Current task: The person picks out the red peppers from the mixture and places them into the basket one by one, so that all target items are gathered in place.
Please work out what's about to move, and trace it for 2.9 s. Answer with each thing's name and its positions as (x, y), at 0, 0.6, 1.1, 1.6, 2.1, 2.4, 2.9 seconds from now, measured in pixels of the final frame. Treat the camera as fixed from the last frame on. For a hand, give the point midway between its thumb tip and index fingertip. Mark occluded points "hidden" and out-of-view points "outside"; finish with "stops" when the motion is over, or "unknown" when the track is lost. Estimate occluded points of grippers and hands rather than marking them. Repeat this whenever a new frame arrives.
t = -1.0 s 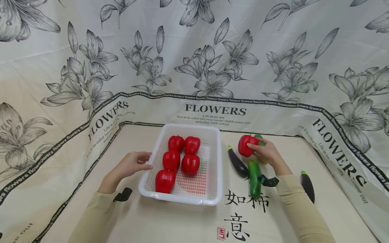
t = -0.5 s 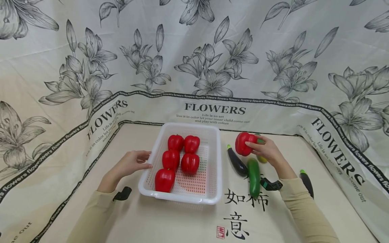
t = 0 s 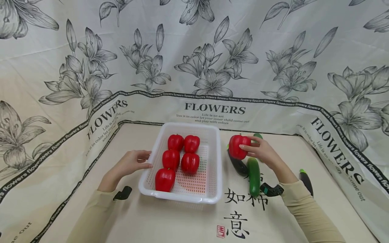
red bell pepper: (239, 146) (230, 151) (219, 154) (208, 160) (195, 165) (191, 168) hidden
right hand: (249, 141) (240, 145) (229, 149) (216, 155) (204, 160) (199, 163) unknown

